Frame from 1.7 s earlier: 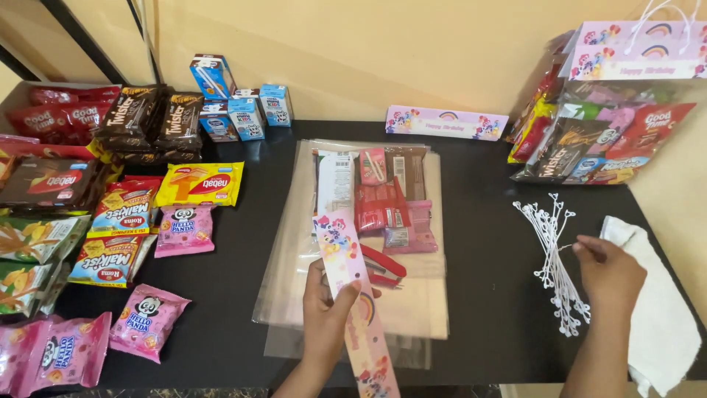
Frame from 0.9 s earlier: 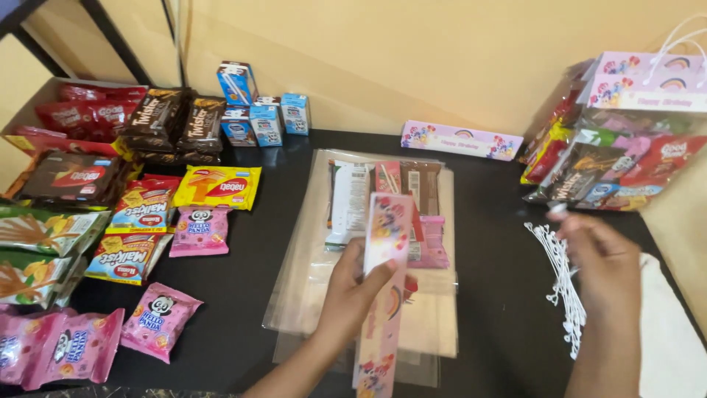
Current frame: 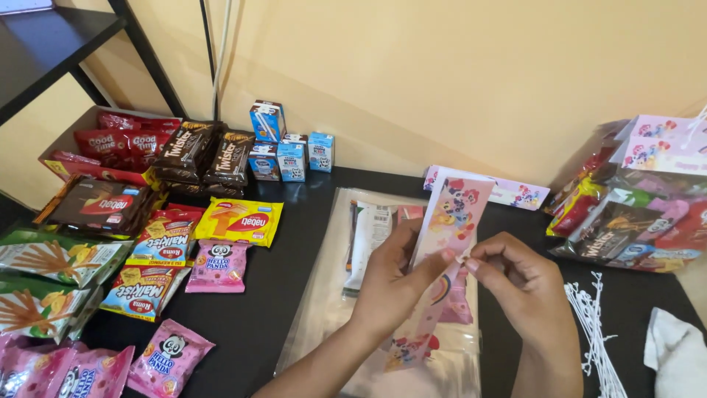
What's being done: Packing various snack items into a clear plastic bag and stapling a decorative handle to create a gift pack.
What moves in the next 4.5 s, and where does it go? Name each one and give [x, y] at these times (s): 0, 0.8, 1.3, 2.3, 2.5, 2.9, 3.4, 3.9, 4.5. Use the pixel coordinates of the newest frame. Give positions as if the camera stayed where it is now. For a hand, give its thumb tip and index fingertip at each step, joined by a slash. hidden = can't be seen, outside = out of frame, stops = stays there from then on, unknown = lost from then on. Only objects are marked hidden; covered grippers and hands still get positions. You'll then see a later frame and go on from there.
pink pony Happy Birthday header card: [437, 269] [438, 257] [435, 257] [447, 241] [457, 241] [472, 247] [471, 246] [474, 249] [474, 253]
white plastic string handle: [468, 263] hidden hidden [497, 294] [505, 291] [509, 284] [508, 282] [495, 274] [496, 272]
left hand: [452, 252]/[446, 228] [452, 249]/[439, 226] [449, 251]/[433, 228] [454, 262]/[442, 242] [452, 263]/[448, 250] [458, 269]/[461, 254] [456, 269]/[451, 259] [458, 272]/[460, 263] [455, 274]/[452, 255]
right hand: [472, 263]/[471, 265] [463, 258]/[457, 244] [459, 261]/[467, 243] [477, 263]/[479, 252] [476, 268]/[486, 253] [472, 284]/[492, 264] [472, 284]/[506, 266] [470, 285]/[498, 268] [473, 265]/[484, 262]

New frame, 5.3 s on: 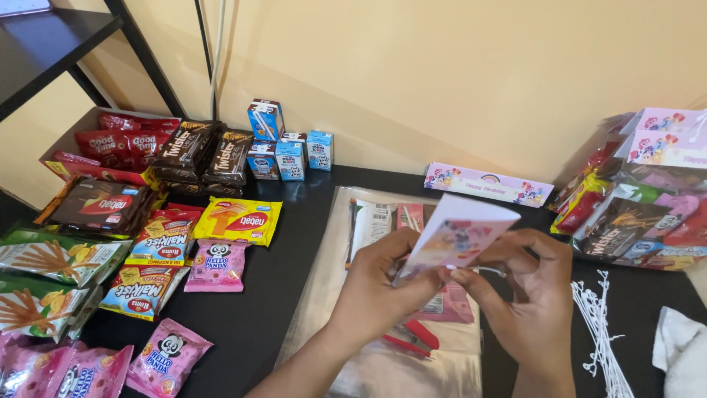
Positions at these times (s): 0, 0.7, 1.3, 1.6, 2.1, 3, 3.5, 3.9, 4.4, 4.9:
pink pony Happy Birthday header card: [455, 241] [386, 232] [417, 235] [426, 243] [423, 244] [429, 273] [433, 273] [433, 273] [440, 271] [447, 254]
white plastic string handle: [493, 271] [460, 197] [491, 191] [493, 197] [497, 200] [519, 236] [525, 242] [527, 234] [526, 233] [515, 240]
left hand: [443, 268]/[440, 260] [403, 244]/[369, 185] [420, 238]/[377, 165] [423, 235]/[423, 225] [437, 258]/[425, 223] [440, 266]/[452, 244] [443, 263]/[457, 247] [445, 264]/[458, 243] [438, 244]/[456, 230] [451, 266]/[454, 243]
right hand: [460, 278]/[510, 243] [478, 273]/[466, 242] [465, 263]/[492, 249] [460, 262]/[496, 240] [463, 264]/[489, 245] [454, 279]/[451, 271] [465, 268]/[457, 261] [470, 265]/[450, 258] [471, 270]/[463, 261] [473, 266]/[477, 252]

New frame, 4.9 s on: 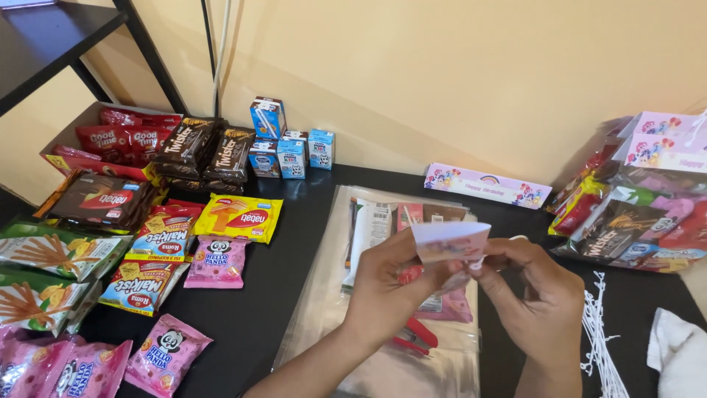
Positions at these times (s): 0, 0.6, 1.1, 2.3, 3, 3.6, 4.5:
pink pony Happy Birthday header card: [450, 252] [443, 246] [441, 247] [442, 247] [440, 264] [499, 328] [548, 365]
white plastic string handle: [517, 239] [507, 242] [516, 248] [497, 255] [480, 250] [520, 299] [562, 350]
red stapler: [415, 336] [415, 336] [415, 336] [415, 336] [415, 336] [415, 336] [394, 338]
left hand: [454, 264]/[457, 241] [443, 259]/[447, 237] [447, 264]/[450, 245] [445, 266]/[439, 242] [430, 244]/[424, 219] [454, 334]/[459, 303] [353, 341]/[367, 325]
right hand: [475, 265]/[480, 251] [475, 263]/[473, 263] [471, 267]/[480, 265] [471, 267]/[471, 264] [482, 259]/[484, 252] [471, 336]/[497, 292] [396, 354]/[410, 309]

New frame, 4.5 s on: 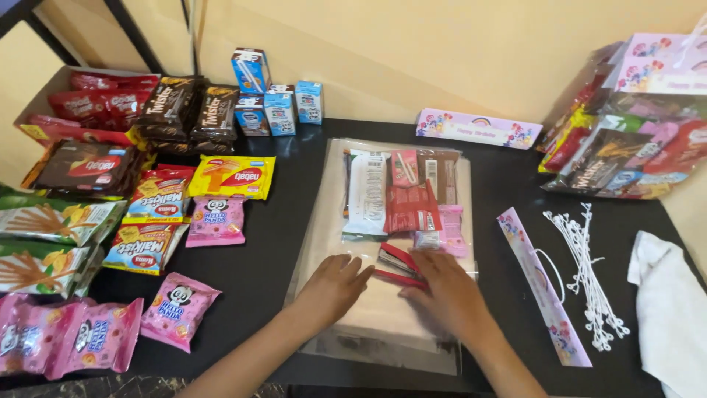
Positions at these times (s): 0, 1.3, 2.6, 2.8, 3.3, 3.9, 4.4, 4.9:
pink pony Happy Birthday header card: [541, 285] [541, 285] [489, 359] [463, 350] [411, 329] [408, 281] [409, 272] [408, 273]
white plastic string handle: [555, 271] [555, 271] [555, 351] [526, 342] [441, 366] [410, 318] [400, 313] [407, 314]
red stapler: [400, 269] [627, 285] stops
left hand: [359, 283]/[372, 267] [341, 278]/[367, 267] [350, 274]/[373, 261] [349, 274]/[373, 261] [354, 275]/[373, 262] [353, 251]/[365, 229] [358, 292]/[366, 262] [360, 285]/[366, 263]
right hand: [401, 289]/[412, 249] [591, 266]/[591, 251] [509, 367]/[504, 342] [481, 357]/[480, 337] [436, 330]/[434, 310] [411, 304]/[434, 280] [395, 295]/[432, 269] [467, 286]/[472, 260]

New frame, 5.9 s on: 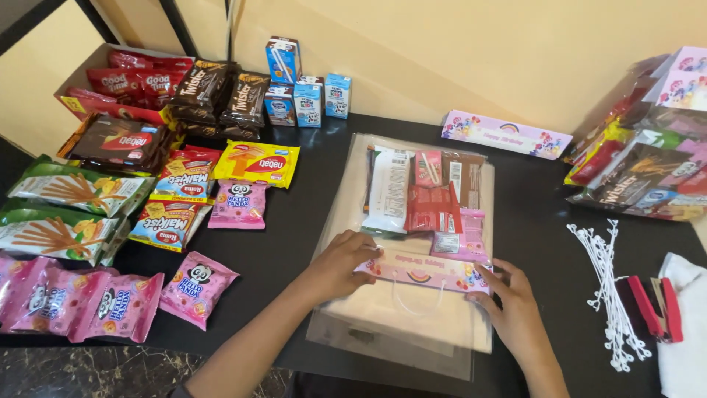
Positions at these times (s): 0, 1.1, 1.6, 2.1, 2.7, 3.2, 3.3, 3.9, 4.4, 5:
pink pony Happy Birthday header card: [423, 272] [423, 274] [423, 273] [423, 273] [424, 272] [424, 261] [423, 259] [471, 146] [482, 113] [481, 124]
white plastic string handle: [416, 315] [414, 318] [414, 318] [415, 316] [415, 312] [419, 277] [426, 256] [488, 87] [494, 40] [502, 49]
clear plastic bag filled with snacks: [425, 203] [425, 203] [425, 203] [425, 203] [425, 203] [423, 202] [424, 202] [432, 196] [452, 185] [452, 192]
left hand: [373, 279]/[382, 256] [371, 280]/[380, 258] [371, 281]/[379, 257] [370, 279]/[378, 260] [362, 271]/[377, 253] [347, 251]/[368, 245] [350, 246]/[365, 242] [371, 134]/[382, 107] [393, 107]/[377, 76] [373, 113]/[373, 108]
right hand: [474, 298]/[478, 268] [487, 277]/[490, 271] [489, 280]/[490, 269] [487, 280]/[487, 277] [475, 303]/[482, 269] [495, 285]/[482, 266] [492, 278]/[482, 264] [549, 166]/[555, 173] [562, 131]/[580, 119] [571, 142]/[588, 116]

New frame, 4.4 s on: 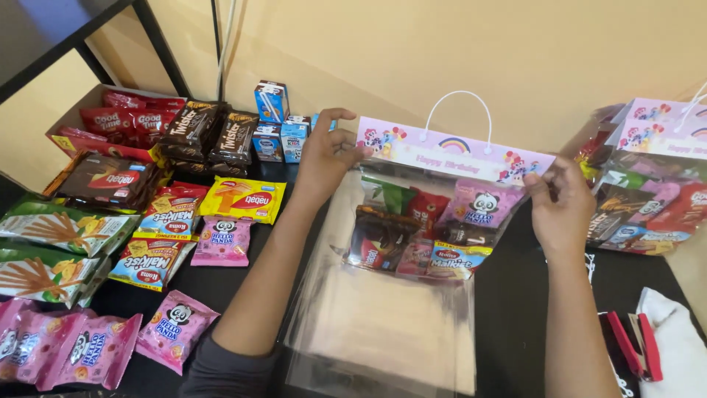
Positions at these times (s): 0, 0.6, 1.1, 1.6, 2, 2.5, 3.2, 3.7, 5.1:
pink pony Happy Birthday header card: [454, 156] [453, 167] [450, 165] [451, 165] [451, 166] [449, 172] outside outside [696, 155]
white plastic string handle: [462, 92] [469, 101] [468, 101] [461, 100] [458, 101] [458, 106] outside outside [704, 110]
clear plastic bag filled with snacks: [431, 221] [429, 227] [425, 224] [426, 222] [426, 223] [430, 226] [662, 202] [670, 216] [664, 219]
bundle of white plastic handles: [591, 271] [591, 271] [591, 271] [591, 271] [591, 271] [591, 271] [591, 271] [591, 271] outside
left hand: [370, 150]/[355, 122] [350, 157]/[351, 151] [350, 149]/[351, 150] [347, 148]/[349, 150] [347, 149]/[346, 150] [374, 168]/[342, 149] [631, 138]/[610, 109] [656, 161]/[642, 140] [599, 233]/[583, 202]
right hand: [530, 173]/[545, 162] [537, 183]/[551, 160] [536, 180]/[545, 160] [533, 182]/[553, 155] [532, 182]/[552, 158] [529, 197]/[556, 157] outside outside [574, 329]/[571, 308]

